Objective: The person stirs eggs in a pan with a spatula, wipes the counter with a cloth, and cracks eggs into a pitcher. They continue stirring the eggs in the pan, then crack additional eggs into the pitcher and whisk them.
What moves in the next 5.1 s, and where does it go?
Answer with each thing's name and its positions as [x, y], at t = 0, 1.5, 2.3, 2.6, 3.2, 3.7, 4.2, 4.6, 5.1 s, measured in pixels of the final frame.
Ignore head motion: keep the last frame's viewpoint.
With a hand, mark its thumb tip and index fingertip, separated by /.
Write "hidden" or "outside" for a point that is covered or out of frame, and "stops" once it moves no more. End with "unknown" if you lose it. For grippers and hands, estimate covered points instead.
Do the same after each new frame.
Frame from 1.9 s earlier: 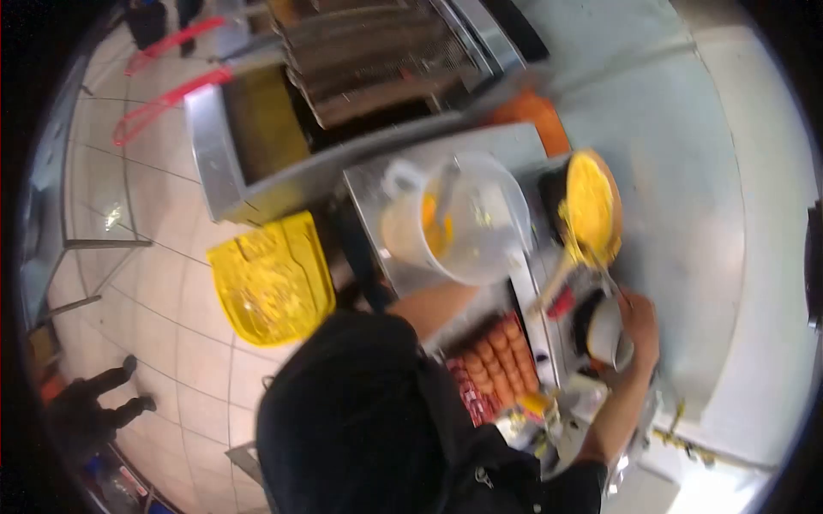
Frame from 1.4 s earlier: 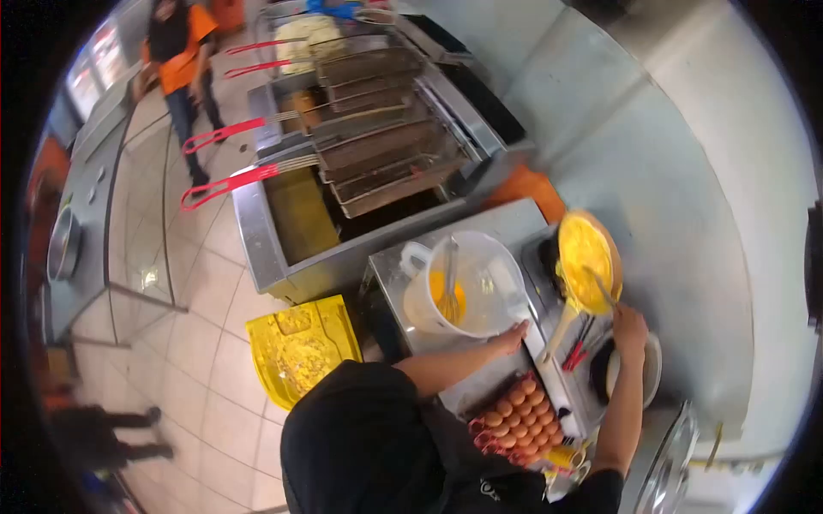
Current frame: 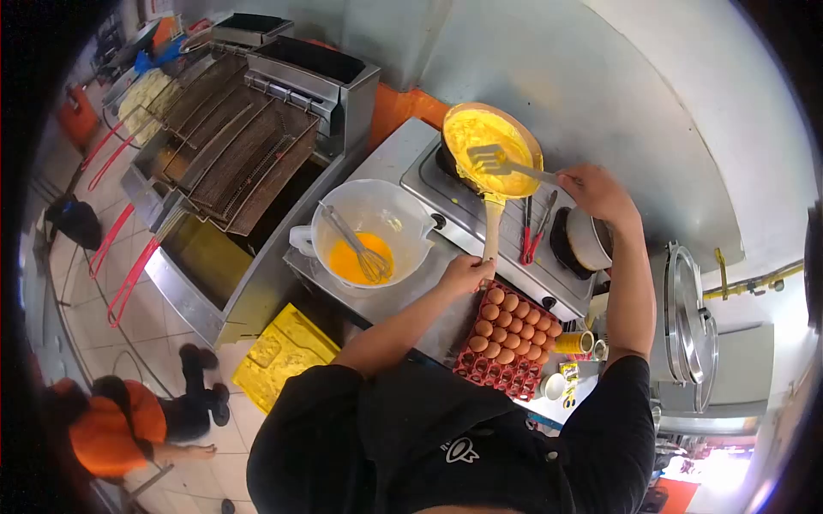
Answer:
slotted spatula: [512, 166] [543, 182] [548, 160] [533, 152] [503, 136] [514, 173] [495, 218] stops
grey and yellow cloth: hidden hidden hidden [617, 389] [617, 389] [617, 389] [617, 389] [617, 389] [593, 389]
left hand: [496, 262]/[487, 272] [493, 261]/[485, 272] [493, 259]/[486, 273] [488, 259]/[480, 273] [489, 257]/[483, 273] [476, 268]/[471, 279] [472, 263]/[475, 260] [441, 303]/[439, 308] [345, 413]/[345, 412]
right hand: [564, 174]/[563, 174] [575, 191]/[574, 189] [578, 168]/[581, 171] [557, 161]/[560, 165] [533, 147]/[530, 144] [531, 231]/[540, 205] [481, 284]/[509, 259] [600, 365]/[606, 361] [593, 397]/[598, 409]

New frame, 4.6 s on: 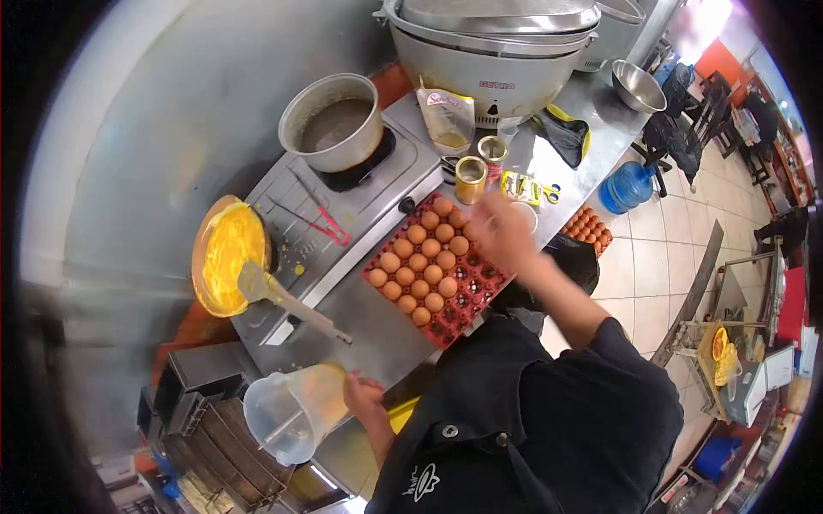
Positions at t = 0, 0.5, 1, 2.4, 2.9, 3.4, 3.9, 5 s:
grey and yellow cloth: [564, 134] [559, 137] [559, 182] [324, 305] [327, 334] [353, 315] [369, 346] [426, 358]
left hand: [349, 373]/[358, 368] [454, 442]/[454, 439] [483, 441]/[478, 437] [483, 458]/[479, 457] [498, 456]/[495, 456] [492, 451]/[490, 449] [495, 458]/[499, 453] [523, 452]/[526, 444]
right hand: [478, 213]/[476, 199] [569, 141]/[587, 138] [578, 176]/[557, 163] [290, 282]/[281, 271] [304, 331]/[295, 327] [332, 321]/[313, 310] [363, 367]/[346, 368] [439, 392]/[428, 392]

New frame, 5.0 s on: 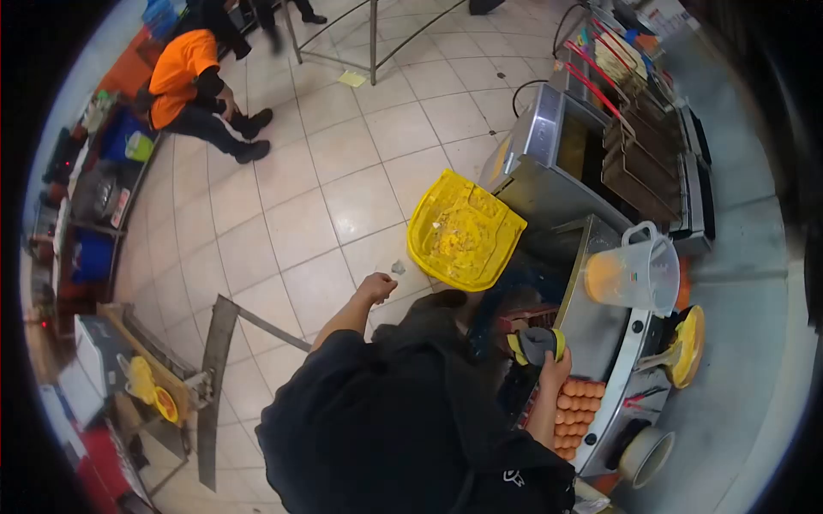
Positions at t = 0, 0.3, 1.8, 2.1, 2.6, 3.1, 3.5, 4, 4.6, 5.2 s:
grey and yellow cloth: [536, 344] [518, 362] outside outside stops
brown egg: hidden hidden hidden [535, 347] [604, 381] [682, 261] [679, 266] [680, 261] [681, 254] [675, 260]
brown egg: [559, 418] [559, 418] [559, 418] [559, 418] [552, 414] [670, 337] [676, 280] [679, 284] [667, 271] [662, 271]
left hand: [392, 281]/[388, 287] [349, 305]/[342, 307] [424, 255]/[423, 258] [545, 341]/[545, 343] [604, 383]/[612, 379] [677, 270]/[691, 257] [674, 274]/[689, 263] stops
right hand: [546, 348]/[553, 342] [524, 357]/[530, 352] outside [557, 437]/[572, 438] [560, 421]/[574, 424] [688, 341]/[699, 341] [690, 279]/[700, 278] [700, 286]/[700, 280] [685, 276]/[688, 268] [676, 274]/[683, 269]

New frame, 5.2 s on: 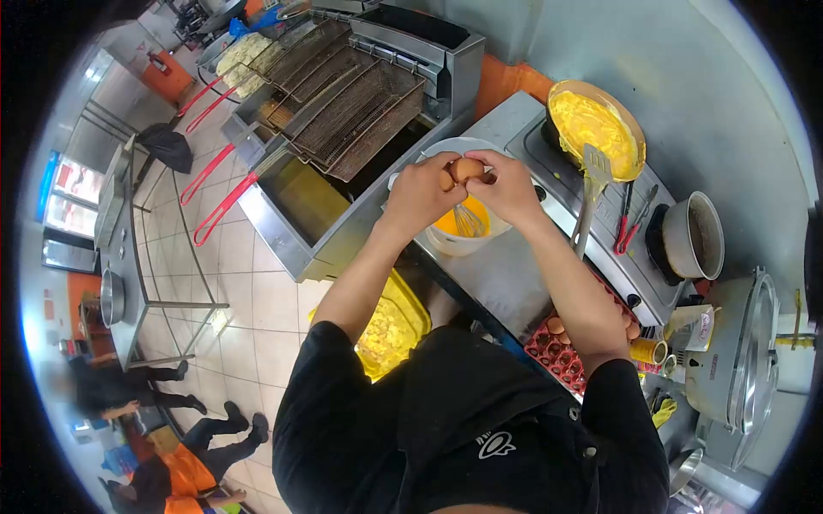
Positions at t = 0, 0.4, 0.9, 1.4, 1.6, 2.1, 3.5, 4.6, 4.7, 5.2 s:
slotted spatula: [590, 193] [590, 193] [590, 193] [590, 193] [590, 193] [590, 193] [613, 168] [577, 133] [578, 125] [615, 134]
brown egg: [445, 180] [447, 182] [455, 170] [463, 241] [522, 315] [500, 338] hidden hidden hidden hidden
brown egg: [468, 170] [469, 170] [480, 162] [586, 219] [645, 407] hidden hidden hidden hidden hidden
left hand: [463, 181]/[459, 155] [464, 182]/[462, 153] [470, 172]/[469, 144] [476, 230]/[478, 209] [534, 300]/[533, 297] [514, 317]/[515, 321] [584, 248]/[571, 257] stops
right hand: [470, 178]/[470, 154] [474, 181]/[473, 152] [497, 175]/[488, 144] [628, 270]/[638, 239] [654, 419]/[670, 398] [582, 434]/[584, 428] [653, 176]/[652, 179] [613, 149]/[612, 152] [609, 142]/[608, 144] [667, 161]/[665, 167]

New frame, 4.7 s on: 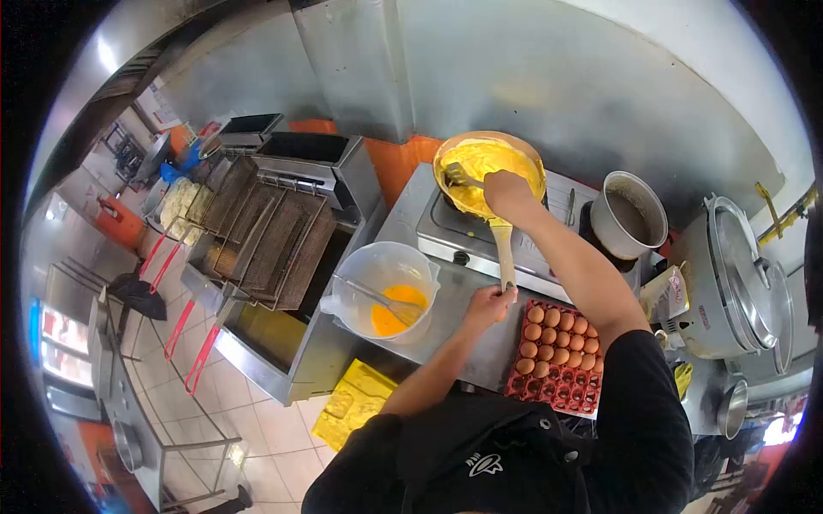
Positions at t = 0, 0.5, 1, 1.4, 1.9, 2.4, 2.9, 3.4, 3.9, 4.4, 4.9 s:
slotted spatula: [468, 180] [499, 174] [512, 181] [537, 171] [530, 160] [536, 148] [502, 148] [499, 159] [500, 183] [516, 163] [534, 162]
right hand: [492, 188]/[494, 189] [546, 178]/[549, 182] [543, 186]/[548, 186] [568, 161]/[571, 162] [558, 160]/[556, 159] [560, 141]/[561, 140] [527, 149]/[529, 151] [531, 158]/[526, 150] [524, 178]/[533, 176] [550, 153]/[551, 154] [554, 152]/[555, 152]

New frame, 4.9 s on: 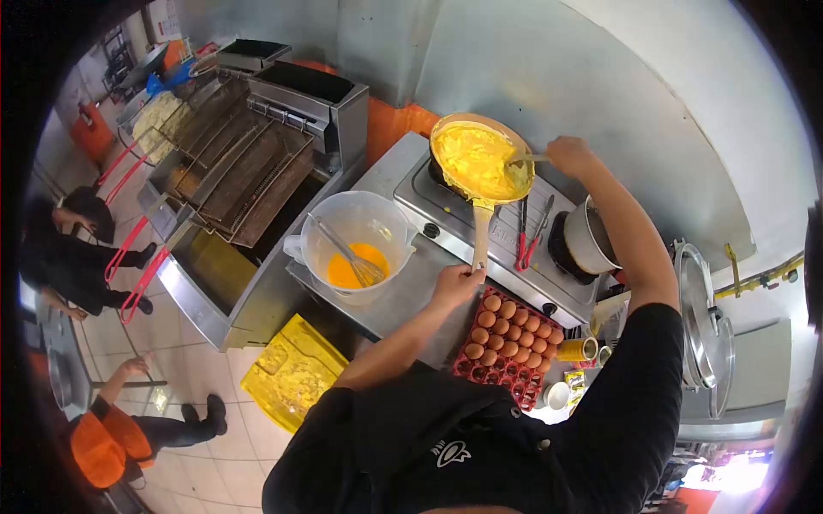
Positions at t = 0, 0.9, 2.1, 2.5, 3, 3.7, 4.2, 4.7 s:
slotted spatula: [527, 159] [510, 164] [505, 180] [499, 158] [491, 185] [526, 147] [513, 139] [489, 152]
right hand: [554, 155]/[555, 156] [540, 170]/[542, 171] [547, 185]/[548, 189] [526, 174]/[528, 174] [529, 187]/[531, 192] [547, 163]/[546, 165] [529, 146]/[530, 149] [521, 162]/[517, 156]

